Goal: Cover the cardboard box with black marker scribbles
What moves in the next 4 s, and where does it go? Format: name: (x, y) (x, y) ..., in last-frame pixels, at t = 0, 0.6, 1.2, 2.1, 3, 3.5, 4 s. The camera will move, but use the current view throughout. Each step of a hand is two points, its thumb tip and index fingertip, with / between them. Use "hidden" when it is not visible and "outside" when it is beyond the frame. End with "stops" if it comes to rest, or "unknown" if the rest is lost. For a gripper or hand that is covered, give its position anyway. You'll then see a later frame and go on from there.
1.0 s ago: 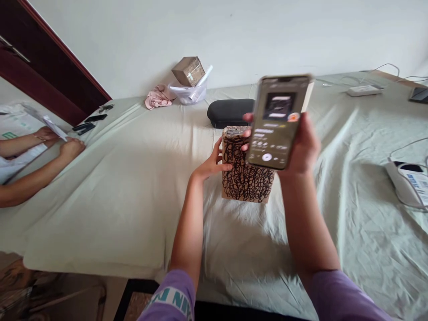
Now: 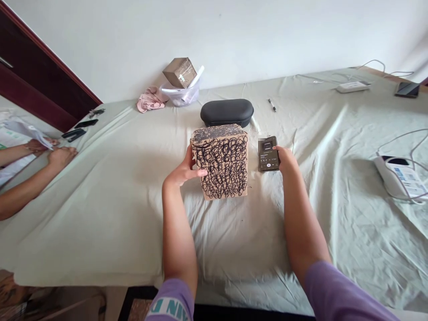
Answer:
scribbled cardboard box: (221, 162) (219, 161) (213, 157) (189, 149) (213, 148) (203, 142) (169, 134)
smartphone in a clear case: (269, 153) (257, 154) (253, 157) (257, 155) stops
black marker: hidden hidden hidden (231, 144) (258, 149) (261, 161) (236, 153)
left hand: (208, 172)/(198, 138) (206, 171)/(196, 138) (201, 170)/(190, 137) (180, 166)/(165, 137) (197, 164)/(190, 136) (193, 162)/(180, 133) (166, 159)/(148, 134)
right hand: (273, 148)/(273, 148) (259, 147)/(259, 146) (260, 151)/(261, 152) (229, 151)/(235, 150) (250, 166)/(253, 153) (259, 168)/(252, 168) (236, 157)/(238, 153)

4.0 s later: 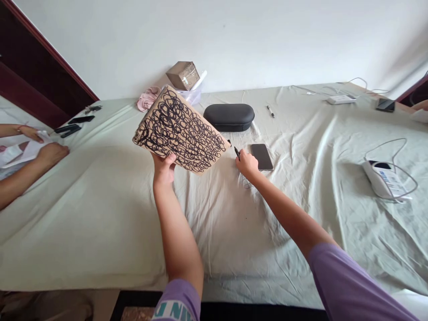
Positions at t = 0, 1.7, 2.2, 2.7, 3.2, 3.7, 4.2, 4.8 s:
scribbled cardboard box: (179, 132) (197, 134) (198, 135) (193, 135) (195, 136) (194, 137) (205, 130) (204, 136)
black marker: (238, 154) (240, 145) (231, 153) (231, 155) (231, 152) (238, 147) (250, 138) (252, 124)
left hand: (176, 156)/(157, 132) (192, 150)/(181, 139) (192, 150)/(182, 140) (186, 149)/(180, 140) (187, 151)/(184, 140) (185, 151)/(186, 142) (203, 154)/(200, 137) (190, 158)/(180, 137)
right hand: (238, 159)/(239, 155) (238, 150)/(237, 142) (233, 158)/(229, 155) (228, 162)/(227, 158) (231, 157)/(227, 152) unknown

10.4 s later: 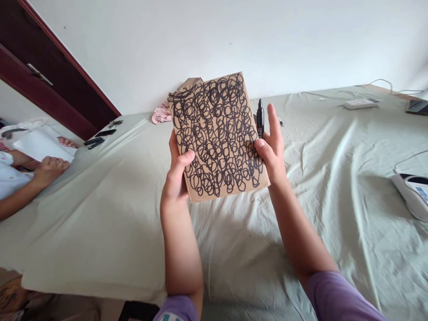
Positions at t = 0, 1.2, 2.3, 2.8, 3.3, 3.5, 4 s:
scribbled cardboard box: (217, 138) (229, 150) (223, 155) (201, 157) (201, 154) (196, 156) (192, 153)
black marker: (260, 121) (342, 184) (313, 142) (249, 145) (235, 161) stops
left hand: (194, 150)/(184, 124) (213, 195)/(187, 131) (208, 191)/(184, 134) (202, 176)/(177, 146) (199, 168)/(178, 152) (187, 167)/(178, 154) (180, 164)/(181, 154)
right hand: (256, 142)/(262, 104) (296, 160)/(279, 161) (294, 122)/(290, 128) (246, 143)/(241, 131) (234, 169)/(232, 162) stops

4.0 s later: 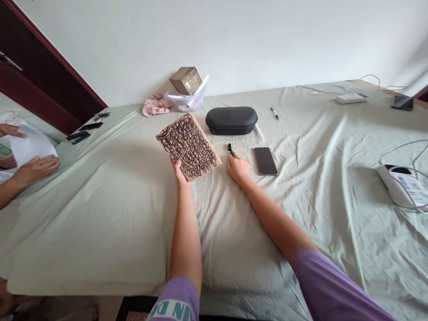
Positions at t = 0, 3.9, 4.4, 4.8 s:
smartphone in a clear case: (265, 160) (204, 161) (205, 161) (217, 148)
right hand: (231, 164)/(229, 157) (216, 148)/(194, 153) (214, 148)/(192, 151) (227, 135)/(210, 135)

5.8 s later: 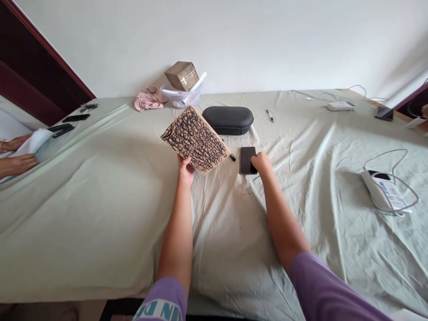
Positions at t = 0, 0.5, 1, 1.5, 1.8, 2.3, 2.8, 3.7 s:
scribbled cardboard box: (195, 140) (197, 140) (202, 147) (202, 140) (213, 139) (213, 131) (218, 134) (248, 147)
smartphone in a clear case: (248, 160) (246, 167) (245, 174) (245, 172) (252, 186) stops
left hand: (190, 158)/(185, 146) (191, 158)/(187, 146) (194, 164)/(191, 152) (195, 163)/(194, 151) (204, 167)/(204, 153) (199, 164)/(196, 145) (188, 173)/(181, 140) (202, 188)/(167, 116)
right hand: (254, 160)/(253, 159) (253, 162)/(253, 163) (254, 167)/(252, 165) (249, 167)/(250, 160) (232, 172)/(238, 139) (237, 155)/(239, 125) (254, 167)/(257, 109) (273, 198)/(323, 65)

